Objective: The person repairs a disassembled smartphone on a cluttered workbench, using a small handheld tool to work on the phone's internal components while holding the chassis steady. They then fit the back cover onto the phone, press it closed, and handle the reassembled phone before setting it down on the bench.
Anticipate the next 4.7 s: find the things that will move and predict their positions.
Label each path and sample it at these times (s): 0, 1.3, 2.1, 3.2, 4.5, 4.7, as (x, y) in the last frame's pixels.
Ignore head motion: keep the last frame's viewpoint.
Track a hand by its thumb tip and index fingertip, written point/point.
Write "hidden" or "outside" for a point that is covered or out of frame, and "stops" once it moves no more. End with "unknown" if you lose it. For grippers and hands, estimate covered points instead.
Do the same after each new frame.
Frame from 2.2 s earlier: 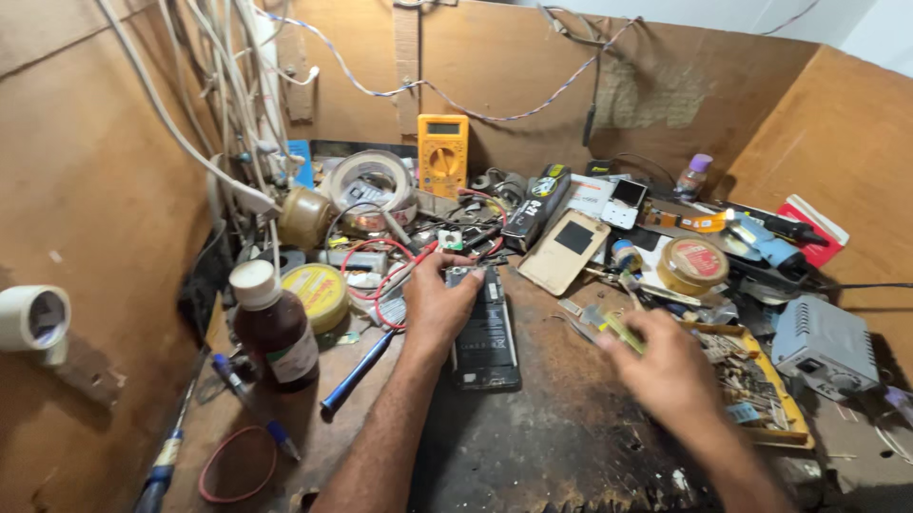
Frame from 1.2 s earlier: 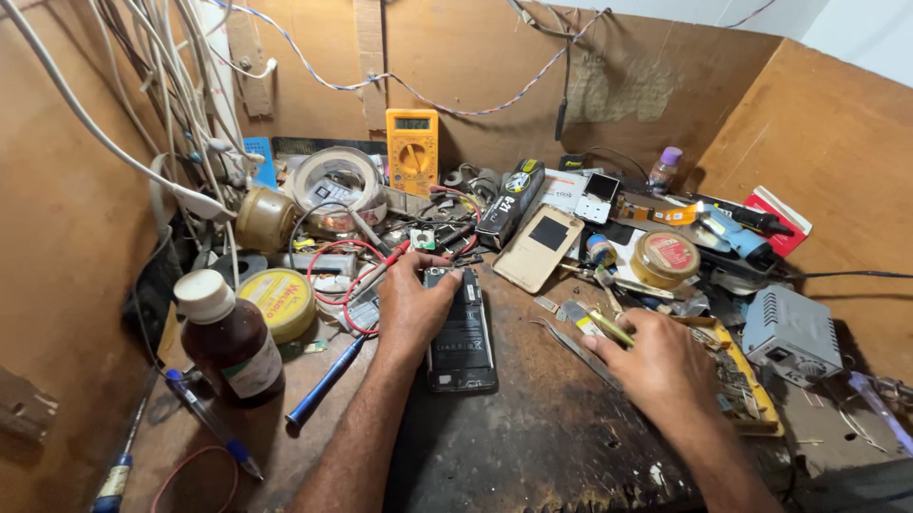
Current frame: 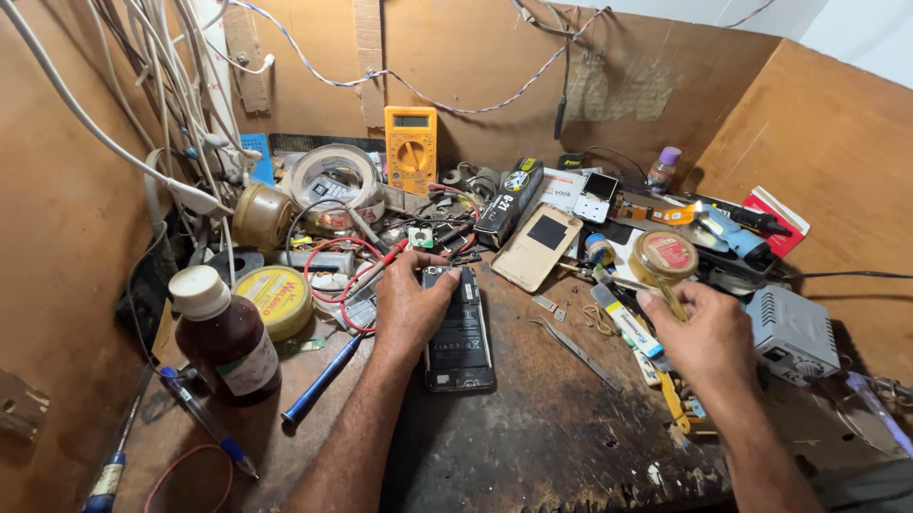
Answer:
opened black smartphone: (458, 333) (464, 332) (467, 333) (470, 326) (484, 348) (495, 347)
small yellow screwdriver: (672, 301) (574, 270) (606, 226) (584, 300) (538, 298) (557, 288)
gold phone back cover: (538, 247) (538, 247) (564, 225) (556, 243) stops
white, yellow and blue utility knife: (628, 321) hidden (612, 339) stops
left hand: (454, 273)/(439, 266) (460, 270)/(444, 263) (462, 271)/(446, 266) (444, 251)/(443, 258) (488, 286)/(483, 281) (491, 285)/(487, 279)
right hand: (645, 298)/(665, 304) (554, 289)/(569, 296) (591, 254)/(601, 258) (562, 329)/(590, 326) (530, 309)/(546, 310) (544, 295)/(554, 296)

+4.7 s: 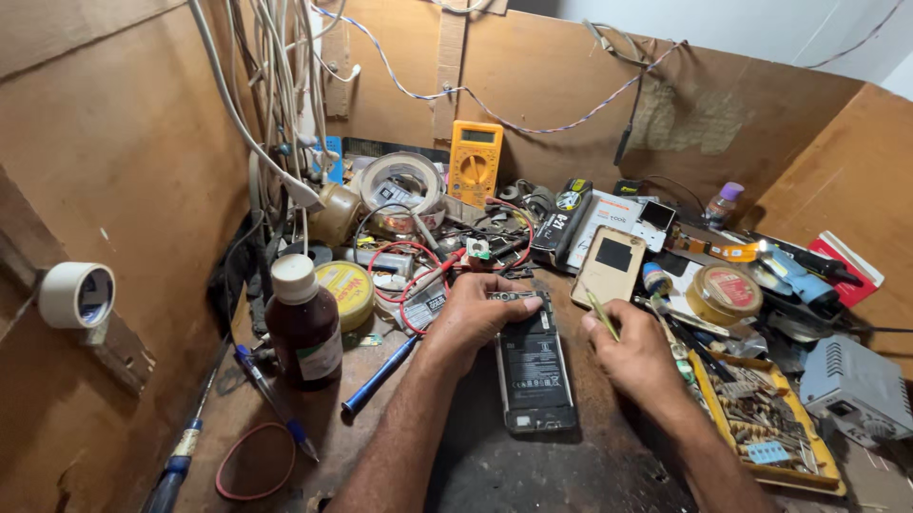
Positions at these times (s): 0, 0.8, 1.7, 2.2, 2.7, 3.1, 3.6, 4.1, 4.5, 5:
small yellow screwdriver: (601, 313) (557, 300) (556, 297) (552, 299) (554, 300) (551, 299) (566, 284) (558, 295) stops
left hand: (536, 303)/(530, 296) (529, 325)/(544, 290) stops
right hand: (586, 318)/(595, 321) (543, 308)/(551, 300) (542, 309)/(543, 309) (538, 308)/(545, 307) (537, 309)/(545, 306) (536, 308)/(547, 306) (554, 299)/(553, 303) (537, 307)/(552, 309) (544, 303)/(548, 309) (542, 294)/(548, 302)

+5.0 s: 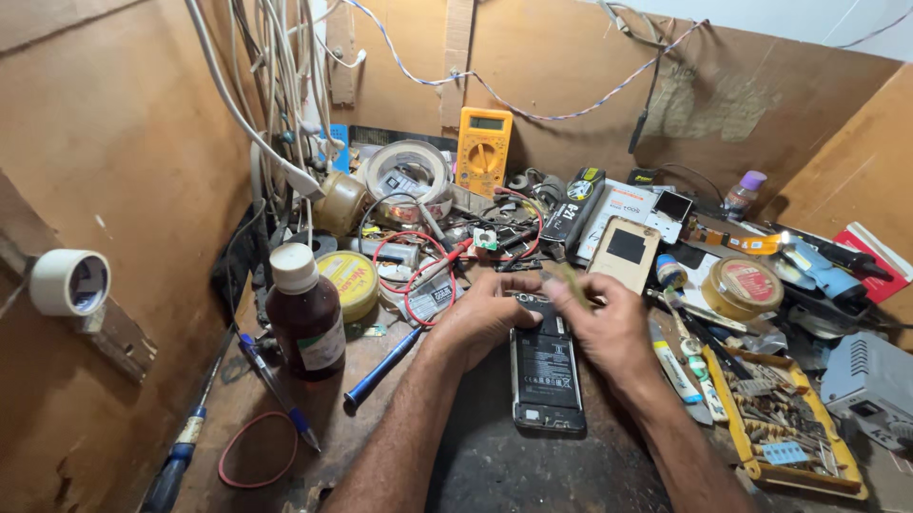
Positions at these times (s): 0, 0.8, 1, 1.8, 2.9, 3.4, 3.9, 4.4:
opened black smartphone: (545, 365) (543, 348) (545, 346) (539, 346) (541, 348) (541, 348) (544, 349) (552, 348)
small yellow screwdriver: (573, 286) (611, 272) (590, 265) (614, 251) (585, 257) (585, 257) (586, 262) (581, 245)
left hand: (535, 321)/(549, 290) (527, 304)/(538, 283) (527, 301)/(537, 282) (529, 298)/(539, 287) (532, 299)/(545, 288) (531, 299)/(545, 288) (533, 302)/(549, 289) (539, 300)/(547, 293)
right hand: (552, 286)/(558, 295) (595, 311)/(601, 236) (576, 309)/(597, 224) (596, 249)/(625, 229) (568, 264)/(611, 212) (569, 262)/(611, 213) (565, 254)/(595, 241) (561, 252)/(580, 217)

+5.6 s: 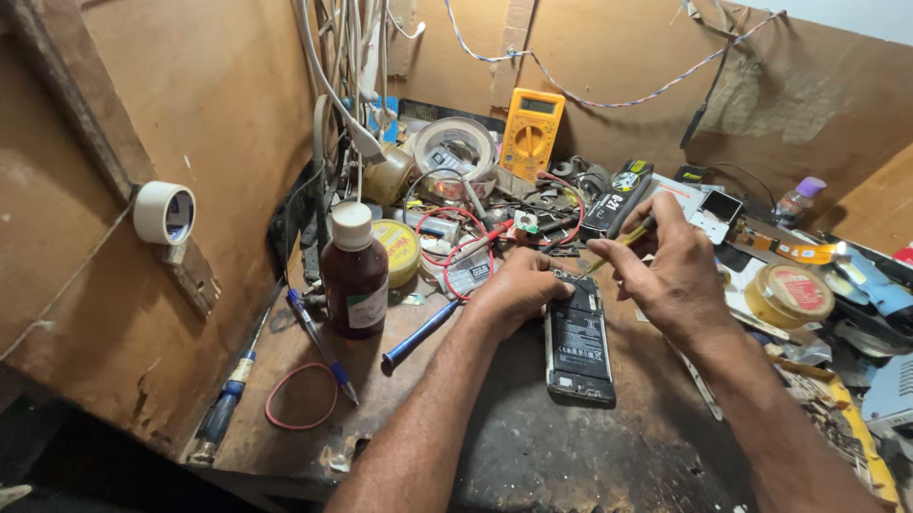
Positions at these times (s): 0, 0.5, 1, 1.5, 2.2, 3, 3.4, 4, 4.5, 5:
small yellow screwdriver: (622, 242) (605, 258) (604, 248) (612, 253) (613, 253) (611, 260) (596, 274) hidden hidden hidden
right hand: (597, 243)/(631, 234) (608, 262)/(617, 244) (603, 259)/(610, 240) (600, 258)/(626, 245) (598, 265)/(614, 253) (597, 268)/(614, 259) (600, 270)/(621, 267) (596, 270)/(613, 267) (599, 279)/(608, 271) (631, 270)/(648, 277)

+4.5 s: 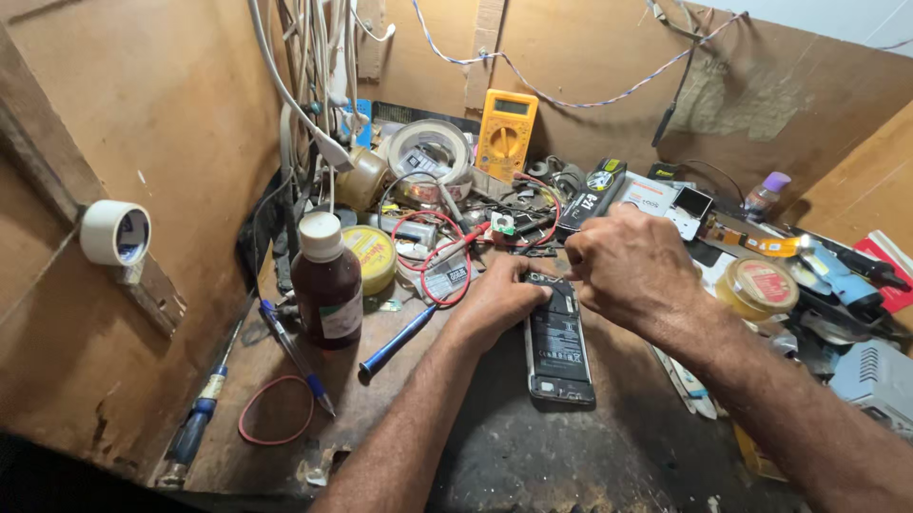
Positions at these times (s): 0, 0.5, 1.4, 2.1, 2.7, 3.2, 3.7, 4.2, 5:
small yellow screwdriver: hidden hidden (631, 318) (641, 324) (629, 249) (611, 260) (608, 258) (602, 252) (596, 251)
left hand: (546, 296)/(553, 284) (544, 295)/(557, 281) (536, 281)/(552, 286) (528, 260)/(554, 277) (510, 237)/(554, 271) (542, 301)/(559, 282) stops
right hand: (577, 278)/(585, 269) (608, 267)/(625, 273) (622, 305)/(629, 302) (628, 315)/(638, 309) (620, 242)/(645, 226) (597, 261)/(646, 219) (593, 262)/(637, 221) (571, 261)/(621, 211) (568, 258)/(613, 206)

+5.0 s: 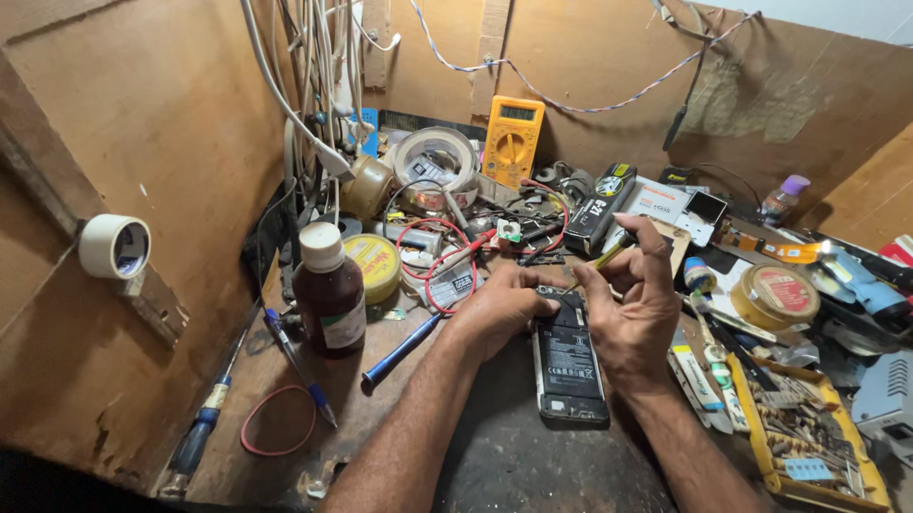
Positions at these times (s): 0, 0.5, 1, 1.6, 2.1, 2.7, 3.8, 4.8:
small yellow screwdriver: (605, 258) (608, 261) (605, 258) (609, 253) (609, 257) (609, 257) (579, 282) (609, 287)
right hand: (577, 265)/(622, 213) (592, 266)/(634, 216) (591, 261)/(626, 230) (581, 258)/(625, 204) (595, 259)/(636, 208) (594, 255)/(637, 201) (569, 297)/(575, 274) (588, 287)/(603, 295)

